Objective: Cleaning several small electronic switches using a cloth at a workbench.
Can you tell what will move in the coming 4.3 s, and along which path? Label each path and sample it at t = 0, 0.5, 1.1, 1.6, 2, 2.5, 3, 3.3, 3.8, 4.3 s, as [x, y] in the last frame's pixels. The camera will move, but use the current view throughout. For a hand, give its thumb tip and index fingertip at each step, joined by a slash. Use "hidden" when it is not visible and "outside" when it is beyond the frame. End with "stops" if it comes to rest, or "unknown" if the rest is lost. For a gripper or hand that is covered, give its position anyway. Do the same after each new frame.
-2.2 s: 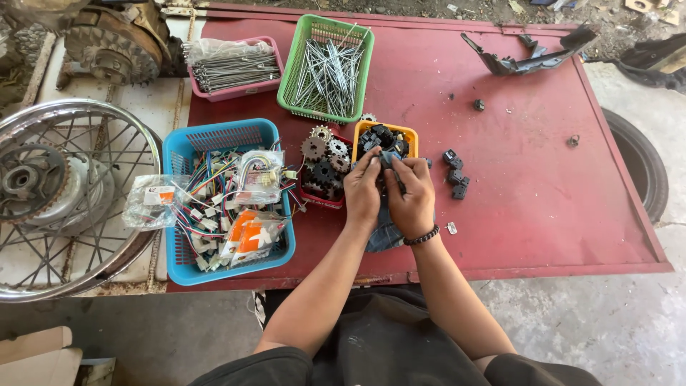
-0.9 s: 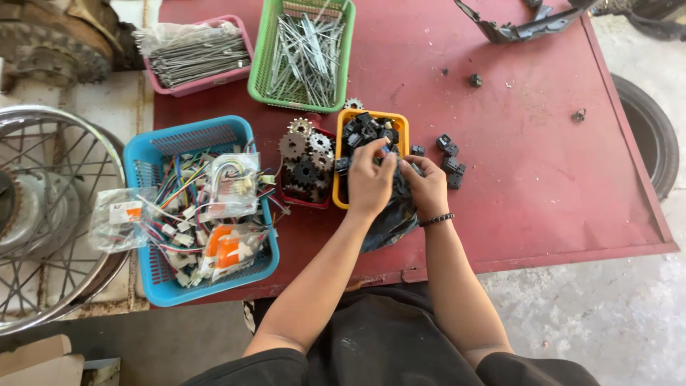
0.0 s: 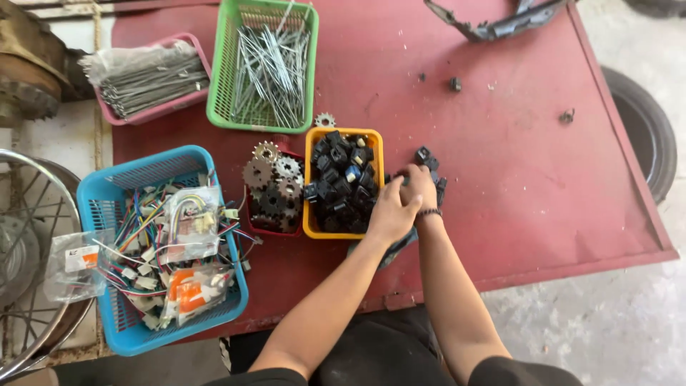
grey-blue cloth: [399, 244] [362, 258] [324, 267] [323, 268] [337, 248] [320, 267] [351, 250] [368, 240] [420, 249] [416, 239]
small black switch: [401, 180] [352, 194] [317, 190] [313, 190] [309, 198] [311, 204] [324, 204] [341, 203] hidden hidden
small black switch: [441, 197] [441, 197] [441, 197] [441, 197] [441, 197] [441, 197] [441, 197] [441, 197] [433, 202] [413, 191]
left hand: [420, 200]/[401, 180] [355, 189]/[357, 177] [300, 188]/[315, 178] [313, 201]/[311, 181] [288, 196]/[306, 177] [317, 220]/[310, 192] [340, 223]/[311, 184] [351, 213]/[340, 193] [435, 207]/[428, 199] [414, 192]/[415, 183]
right hand: [397, 184]/[400, 174] [351, 219]/[355, 199] [312, 221]/[310, 204] [327, 213]/[309, 200] [350, 197]/[354, 183] [324, 224]/[315, 211] [346, 208]/[346, 206] [371, 186]/[372, 190] [438, 202]/[451, 201] [435, 202]/[426, 195]

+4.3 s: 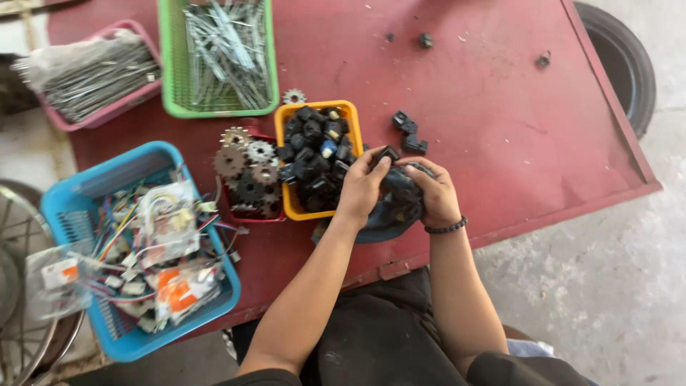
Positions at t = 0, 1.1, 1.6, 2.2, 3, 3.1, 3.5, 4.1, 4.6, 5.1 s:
grey-blue cloth: [393, 206] [301, 246] [293, 257] [299, 242] [317, 235] [321, 233] [334, 217] [400, 207] [402, 204] [382, 202]
small black switch: [386, 157] [265, 191] [273, 199] [272, 204] [297, 194] [298, 193] [308, 192] hidden hidden hidden
small black switch: [415, 145] [415, 145] [415, 145] [415, 145] [415, 145] [415, 145] [415, 145] [413, 144] [402, 153] [369, 166]
left hand: [387, 158]/[388, 148] [267, 195]/[276, 182] [293, 215]/[290, 210] [261, 203]/[281, 204] [291, 194]/[300, 181] [296, 194]/[303, 179] [314, 194]/[313, 184] [414, 157]/[403, 146] [414, 152]/[405, 146] [375, 171]/[370, 162]
right hand: [408, 166]/[399, 159] [281, 221]/[276, 203] [270, 212]/[261, 205] [297, 195]/[294, 189] [308, 198]/[306, 186] [314, 190]/[312, 183] [329, 161]/[334, 160] [411, 149]/[423, 142] [408, 155]/[414, 149] [384, 158]/[391, 151]

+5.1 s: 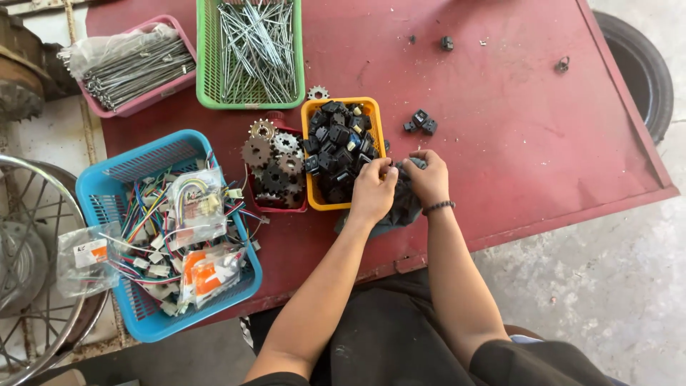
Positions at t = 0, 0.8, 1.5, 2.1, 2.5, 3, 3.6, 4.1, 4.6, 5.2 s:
grey-blue cloth: [400, 204] [393, 221] [369, 216] [347, 240] [346, 238] [347, 240] [347, 239] [346, 239] [343, 228] [328, 238]
small black switch: [390, 167] [392, 167] [338, 180] [329, 208] [326, 208] [327, 208] [329, 209] [323, 212] [303, 201] [305, 206]
left hand: [397, 172]/[391, 164] [399, 173]/[390, 162] [351, 179]/[352, 166] [339, 205]/[353, 202] [332, 210]/[345, 190] [331, 212]/[344, 189] [335, 212]/[349, 199] [331, 213]/[347, 203] [313, 201]/[314, 181] [302, 184]/[303, 190]
right hand: [403, 162]/[410, 156] [392, 173]/[390, 163] [381, 182]/[386, 159] [338, 213]/[334, 195] [333, 222]/[329, 188] [333, 225]/[335, 199] [332, 226]/[339, 205] [330, 227]/[328, 199] [327, 195]/[333, 178] [309, 217]/[308, 193]

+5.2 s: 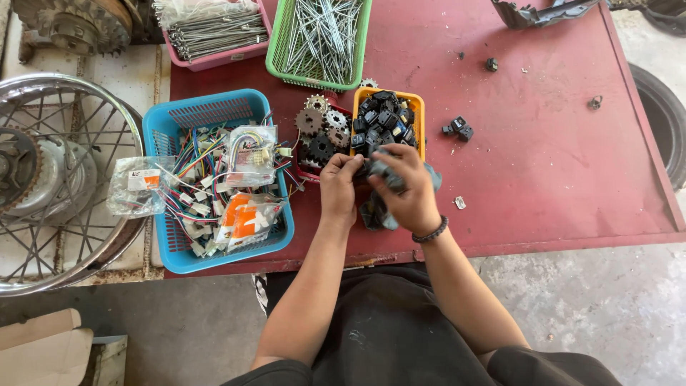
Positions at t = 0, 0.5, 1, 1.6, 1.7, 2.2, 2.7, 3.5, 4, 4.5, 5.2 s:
grey-blue cloth: [383, 198] [393, 210] [400, 203] [436, 210] [443, 210] [447, 212] [431, 207] [402, 211] [396, 212] [394, 205] [392, 211]
small black switch: [362, 169] [383, 166] [385, 157] hidden hidden hidden hidden hidden hidden hidden hidden
small black switch: [465, 133] [465, 133] [465, 133] [465, 133] [465, 133] [463, 149] [418, 152] [384, 172] [369, 153] [376, 169] [376, 176]
left hand: [356, 156]/[356, 162] [378, 155]/[377, 155] [380, 157]/[379, 151] [464, 157]/[451, 145] [473, 160]/[457, 149] [469, 157]/[455, 147] [421, 160]/[414, 139] [387, 183]/[388, 154] [369, 162]/[367, 150] [385, 176]/[390, 165] [378, 180]/[383, 184]
right hand: [369, 177]/[373, 154] [386, 178]/[386, 167] [395, 147]/[401, 149] [455, 149]/[462, 147] [464, 151]/[478, 148] [463, 148]/[467, 147] [424, 165]/[423, 145] [388, 184]/[387, 169] [374, 197]/[381, 191] [384, 181]/[385, 152] [382, 186]/[385, 172]

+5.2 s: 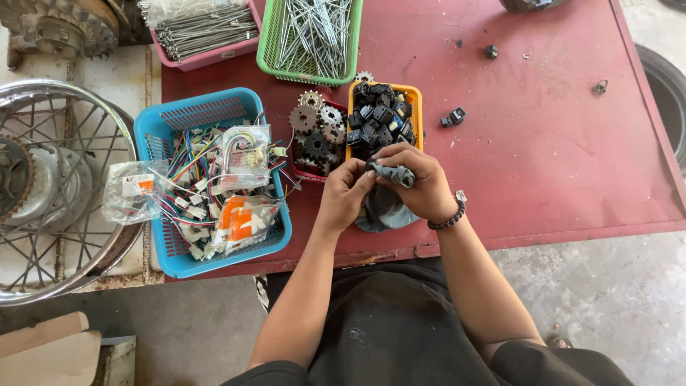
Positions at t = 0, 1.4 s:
left hand: [372, 173]/[377, 176] [385, 179]/[379, 185]
right hand: [375, 178]/[378, 165] [390, 163]/[392, 163]

